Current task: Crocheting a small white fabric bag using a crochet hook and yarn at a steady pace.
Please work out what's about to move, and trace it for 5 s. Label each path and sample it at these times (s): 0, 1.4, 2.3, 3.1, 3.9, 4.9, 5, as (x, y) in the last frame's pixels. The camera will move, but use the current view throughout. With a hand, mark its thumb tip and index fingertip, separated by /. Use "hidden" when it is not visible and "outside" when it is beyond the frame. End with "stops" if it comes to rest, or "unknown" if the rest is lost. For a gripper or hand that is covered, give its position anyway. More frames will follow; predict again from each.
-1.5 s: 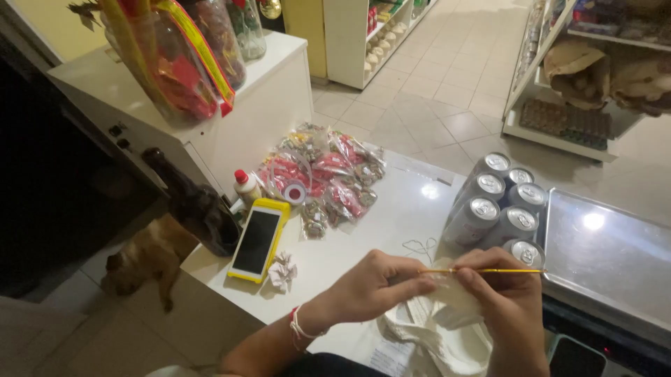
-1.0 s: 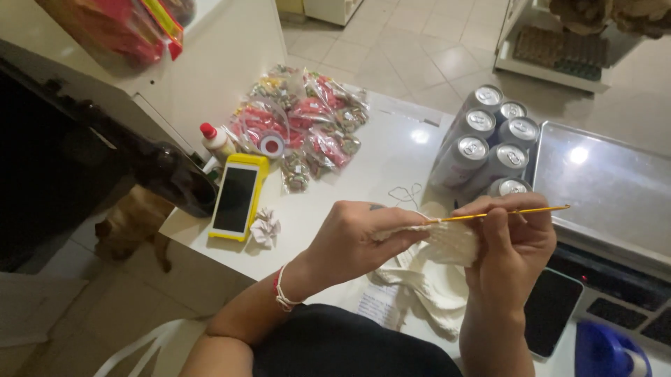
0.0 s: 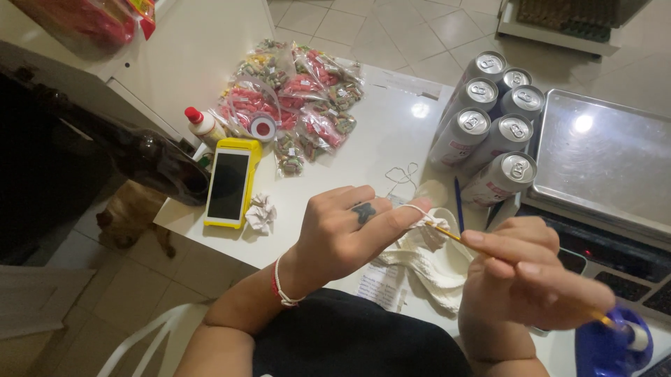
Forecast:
gold crochet hook: (521, 273) (508, 214) (464, 249) (506, 233) (530, 236) (467, 261) (477, 251)
white crocheted fabric bag piece: (430, 251) (430, 253) (426, 262) (416, 280) (426, 254) stops
left hand: (413, 208)/(424, 202) (419, 230)/(429, 220) (422, 240)/(430, 213) (418, 291)/(425, 282) (427, 229)/(418, 224) (424, 235)/(427, 212) (428, 246)/(430, 213)
right hand: (499, 256)/(536, 275) (515, 211)/(537, 203) (447, 259)/(469, 262) (513, 235)/(520, 225) (518, 225)/(542, 231) (446, 264)/(480, 276) (473, 268)/(503, 256)

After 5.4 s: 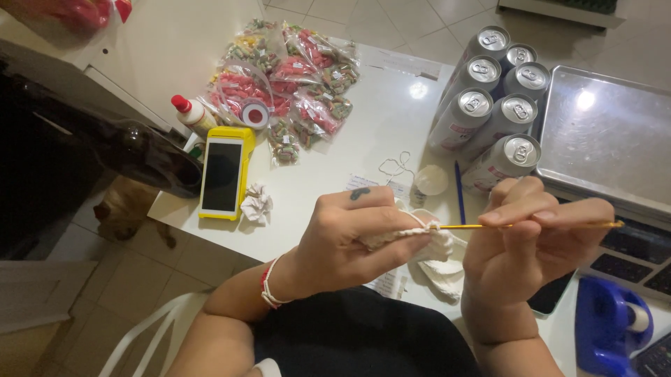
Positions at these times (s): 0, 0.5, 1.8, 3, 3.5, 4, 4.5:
gold crochet hook: (524, 225) (499, 255) (487, 210) (513, 257) (445, 255) (515, 218) (497, 225)
white crocheted fabric bag piece: (436, 251) (430, 245) (406, 265) (417, 242) (419, 226) (425, 239) (428, 238)
left hand: (426, 240)/(428, 221) (423, 225)/(418, 204) (410, 259)/(411, 252) (411, 207)/(414, 200) (417, 206)/(408, 202) (420, 228)/(419, 209) (424, 210)/(414, 208)
right hand: (526, 220)/(543, 220) (491, 257)/(531, 258) (499, 202)/(508, 199) (502, 255)/(543, 259) (429, 259)/(450, 274) (513, 212)/(531, 215) (493, 219)/(518, 222)

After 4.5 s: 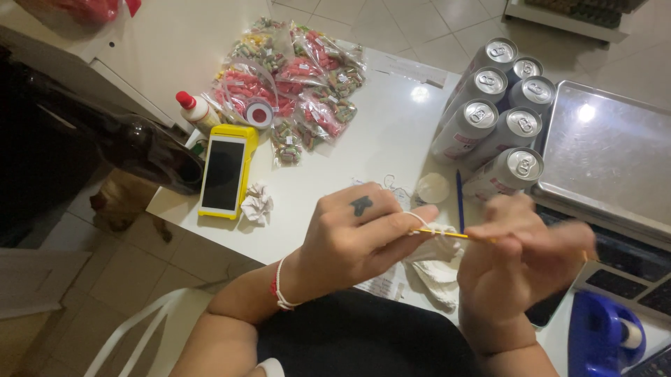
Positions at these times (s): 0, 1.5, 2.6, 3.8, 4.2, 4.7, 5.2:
gold crochet hook: (503, 242) (482, 215) (542, 277) (496, 245) (507, 212) (481, 276) (504, 233)
white crocheted fabric bag piece: (434, 252) (427, 266) (425, 260) (443, 259) (439, 260) (430, 253) (440, 264)
left hand: (432, 224)/(422, 221) (419, 261)/(420, 246) (424, 217)/(423, 216) (437, 249)/(446, 219) (428, 242)/(435, 230) (430, 213)/(412, 212) (431, 253)/(438, 230)
right hand: (500, 236)/(524, 240) (489, 204)/(497, 209) (532, 274)/(566, 276) (506, 252)/(523, 246) (516, 203)/(519, 207) (470, 275)/(498, 291) (509, 236)/(522, 229)

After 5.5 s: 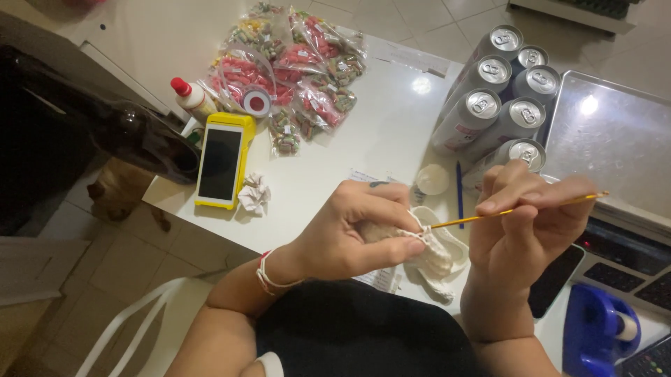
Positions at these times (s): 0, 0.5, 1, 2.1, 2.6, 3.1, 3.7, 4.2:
gold crochet hook: (514, 210) (480, 192) (534, 221) (498, 271) (467, 232) (520, 202) (504, 231) (480, 236)
white crocheted fabric bag piece: (432, 256) (431, 247) (427, 238) (425, 233) (431, 238) (431, 231) (436, 232) (436, 240)
left hand: (424, 246)/(421, 241) (421, 235)/(419, 234) (434, 198)/(413, 204) (425, 196)/(422, 188) (430, 213)/(437, 195) (422, 217)/(424, 207) (437, 199)/(421, 192) (435, 216)/(442, 192)
right hand: (524, 210)/(532, 205) (490, 177)/(496, 189) (525, 205)/(546, 216) (487, 273)/(523, 284) (451, 243)/(475, 251) (528, 199)/(538, 199) (513, 228)/(539, 244) (471, 244)/(485, 242)

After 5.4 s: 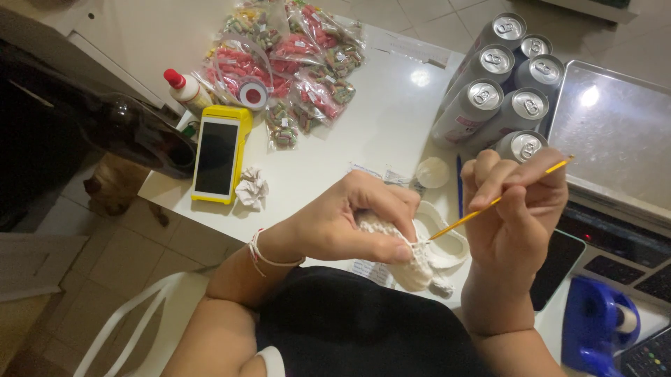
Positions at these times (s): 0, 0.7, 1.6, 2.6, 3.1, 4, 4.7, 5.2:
gold crochet hook: (496, 200) (470, 201) (448, 193) (420, 189) (455, 176) (418, 189) (446, 189) (466, 190)
white crocheted fabric bag piece: (409, 264) (437, 249) (422, 234) (400, 224) (408, 238) (401, 232) (414, 238) (423, 237)
left hand: (413, 256)/(413, 255) (435, 237)/(441, 234) (397, 210)/(396, 223) (371, 207)/(365, 226) (397, 209)/(388, 222) (349, 212)/(366, 192) (392, 228)/(395, 234) (400, 216)/(414, 211)
right hand: (511, 189)/(517, 190) (478, 189)/(484, 194) (440, 240)/(451, 248) (439, 226)/(433, 190) (418, 183)/(404, 185) (391, 211)/(389, 205) (416, 199)/(415, 194) (432, 195)/(434, 191)

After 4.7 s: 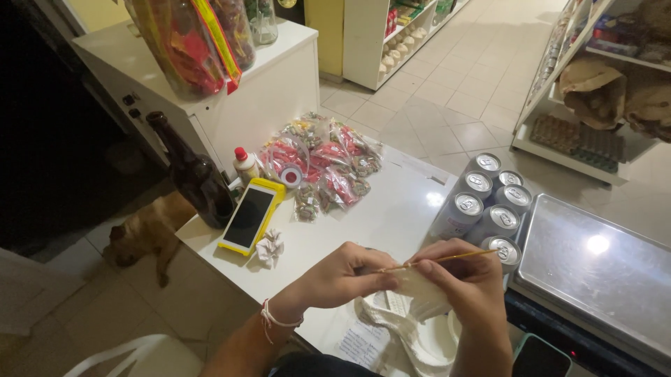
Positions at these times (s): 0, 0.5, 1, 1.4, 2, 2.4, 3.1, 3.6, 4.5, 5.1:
gold crochet hook: (440, 260) (454, 260) (472, 270) (481, 276) (472, 267) (510, 277) (494, 324) (467, 275) (471, 282) (479, 273)
white crocheted fabric bag piece: (413, 295) (421, 294) (426, 297) (427, 297) (419, 294) (423, 290) (422, 288) (421, 287) (419, 279) (424, 291)
left hand: (397, 283)/(399, 292) (404, 274)/(415, 274) (410, 272)/(422, 257) (417, 277)/(433, 266) (417, 279)/(426, 262) (418, 269)/(430, 255) (424, 263)/(422, 256) (422, 274)/(428, 253) (420, 256)/(413, 247) (421, 282)/(429, 262)
right hand: (417, 264)/(417, 261) (429, 261)/(431, 258) (457, 266)/(444, 264) (468, 276)/(480, 273) (468, 264)/(474, 263) (502, 272)/(526, 275) (470, 307)/(506, 328) (464, 278)/(485, 281) (473, 274)/(463, 274) (480, 273)/(495, 270)

